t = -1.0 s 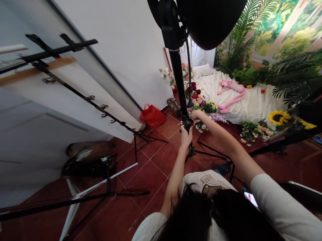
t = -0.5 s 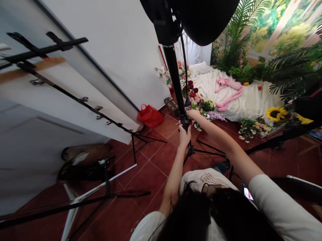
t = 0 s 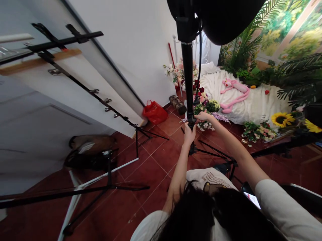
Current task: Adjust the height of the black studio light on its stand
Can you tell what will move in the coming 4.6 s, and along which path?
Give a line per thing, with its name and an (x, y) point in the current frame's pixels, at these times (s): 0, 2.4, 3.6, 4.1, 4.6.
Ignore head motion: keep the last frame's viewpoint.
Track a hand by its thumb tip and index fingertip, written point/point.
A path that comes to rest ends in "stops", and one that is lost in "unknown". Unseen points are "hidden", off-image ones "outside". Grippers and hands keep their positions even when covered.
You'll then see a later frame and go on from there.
black studio light with dome reflector on stand: (190, 102) (192, 94) stops

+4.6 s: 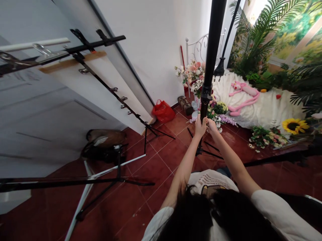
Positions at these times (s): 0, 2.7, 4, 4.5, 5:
black studio light with dome reflector on stand: (206, 95) (207, 126) stops
black cylindrical studio light on stand: (304, 155) outside outside outside outside
left hand: (206, 116)/(205, 118) (306, 159)/(301, 156) unknown

